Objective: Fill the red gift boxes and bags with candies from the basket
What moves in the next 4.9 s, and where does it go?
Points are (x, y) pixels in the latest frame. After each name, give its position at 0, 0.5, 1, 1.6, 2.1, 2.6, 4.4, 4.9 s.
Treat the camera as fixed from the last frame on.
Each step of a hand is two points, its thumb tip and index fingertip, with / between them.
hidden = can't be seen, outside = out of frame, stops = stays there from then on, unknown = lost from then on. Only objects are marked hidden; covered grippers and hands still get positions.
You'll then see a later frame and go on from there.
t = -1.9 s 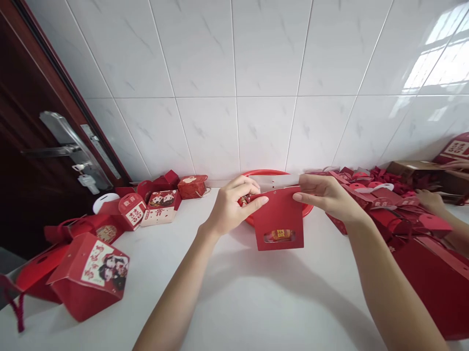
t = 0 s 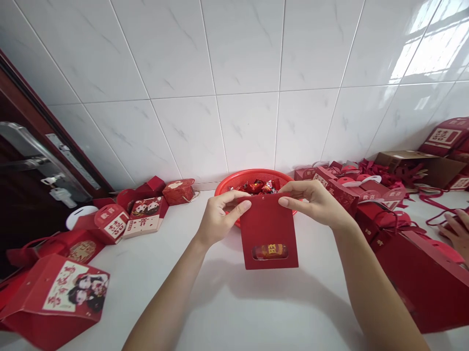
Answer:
red gift box with oval window: (269, 232) (297, 227) (339, 222) (357, 234) (373, 233) stops
red gift box with wedding couple picture: (60, 299) (60, 299) (60, 299) (60, 299) (60, 299) (60, 299) hidden (261, 268)
left hand: (253, 203)/(254, 200) (255, 204)/(257, 193) (255, 206)/(259, 208) (257, 211)/(261, 214) (258, 211)/(262, 214) (259, 214)/(264, 216) unknown
right hand: (277, 198)/(276, 204) (311, 192)/(310, 198) (353, 197)/(358, 209) (378, 219)/(374, 209) (336, 230)/(334, 221) (327, 237)/(324, 231) (270, 272)/(269, 269) (270, 279)/(274, 253)

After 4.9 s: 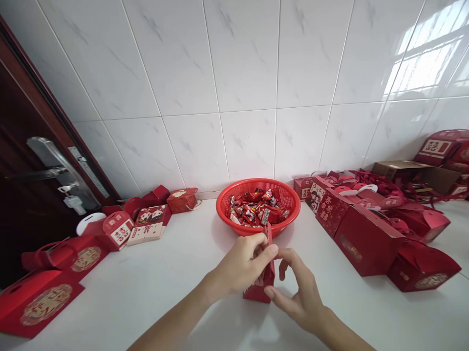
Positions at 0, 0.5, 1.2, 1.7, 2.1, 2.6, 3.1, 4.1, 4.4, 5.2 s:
red gift box with wedding couple picture: (259, 273) (262, 272) (250, 254) (260, 258) stops
handful of red candy packets: hidden hidden hidden hidden (262, 216) (267, 196) (272, 190) (269, 194) (270, 195) (274, 194)
left hand: (278, 246)/(268, 260) (260, 232)/(254, 227) (249, 228)/(232, 241) (246, 219)/(244, 233) (255, 228)/(247, 230) (269, 232)/(255, 230) (263, 228)/(260, 227) (256, 195)/(252, 202) (253, 192)/(250, 197) (251, 192)/(247, 197)
right hand: (268, 283)/(271, 258) (279, 246)/(271, 254) (266, 207)/(272, 218) (266, 219)/(268, 204) (267, 225)/(264, 216) (265, 200)/(268, 197) (269, 194)/(271, 192) (265, 196)/(270, 195) (266, 194)/(269, 194) (272, 189)/(278, 192)

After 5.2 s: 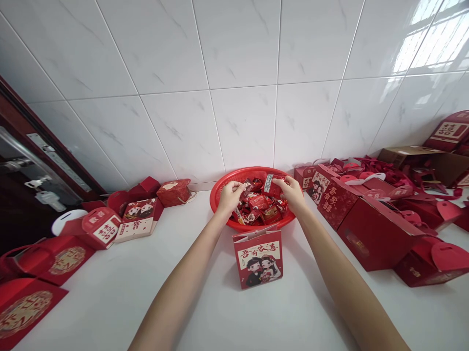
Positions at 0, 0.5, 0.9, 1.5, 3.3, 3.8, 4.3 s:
handful of red candy packets: (274, 185) (281, 194) (277, 192) (277, 188) (290, 182) stops
left hand: (249, 184)/(244, 189) (245, 191)/(249, 186) (249, 189)/(248, 188) (255, 190)/(256, 184) unknown
right hand: (272, 179)/(279, 183) (270, 182)/(274, 184) (276, 180)/(283, 184) (276, 177)/(280, 179) (297, 169)/(301, 175) (293, 169)/(297, 175) (295, 164)/(298, 170)

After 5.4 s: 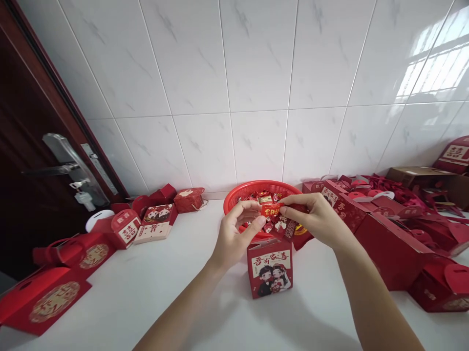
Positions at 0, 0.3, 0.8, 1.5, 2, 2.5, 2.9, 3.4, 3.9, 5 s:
handful of red candy packets: (289, 223) (299, 222) (297, 234) (276, 232) (278, 231) (298, 215) (285, 206) (258, 238) (269, 247) hidden
left hand: (264, 216)/(264, 207) (271, 248)/(270, 258) (272, 248)/(271, 230) (275, 258)/(276, 231) (274, 258)/(273, 227) (275, 257)/(272, 229) (270, 252)/(267, 227) (261, 257)/(266, 236) (261, 270)/(269, 229) (261, 266)/(269, 226)
right hand: (277, 209)/(273, 213) (291, 206)/(287, 209) (290, 219)/(287, 228) (271, 219)/(273, 223) (268, 220)/(277, 220) (298, 181)/(299, 200) (291, 203)/(295, 194) (262, 236)/(254, 234) (271, 247)/(262, 250) (260, 246)/(270, 265)

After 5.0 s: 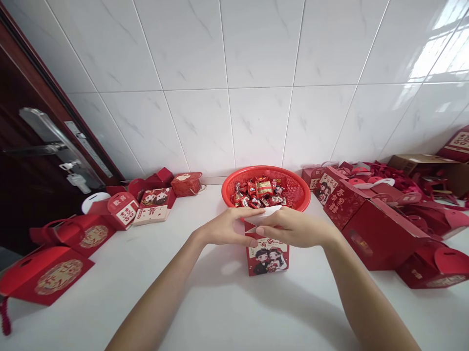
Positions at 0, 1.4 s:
red gift box with wedding couple picture: (267, 250) (261, 229)
left hand: (258, 247)/(267, 209) (253, 204)/(248, 191)
right hand: (258, 228)/(266, 246) (267, 201)/(267, 194)

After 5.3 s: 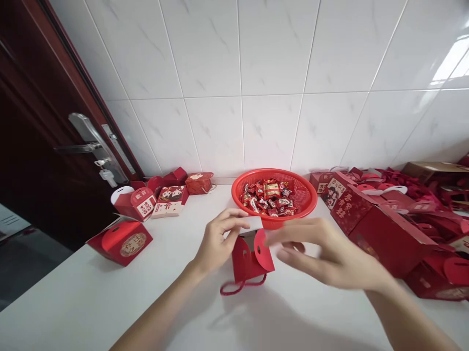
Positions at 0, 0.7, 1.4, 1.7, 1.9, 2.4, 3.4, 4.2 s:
red gift box with rope handle: (251, 253) (267, 275) (277, 269) (276, 257) (275, 257) (276, 256) (273, 259) (273, 259)
left hand: (240, 225)/(250, 231) (241, 267)/(253, 235) (255, 269)/(256, 235) (256, 255)/(257, 231) (254, 255)/(256, 237) (255, 253)/(256, 233) (269, 221)/(272, 216) (282, 186)/(278, 189)
right hand: (273, 253)/(270, 259) (287, 252)/(275, 253) (297, 294)/(284, 251) (288, 273)/(283, 241) (293, 271)/(288, 232) (295, 267)/(292, 227) (281, 188)/(283, 191) (273, 198)/(275, 188)

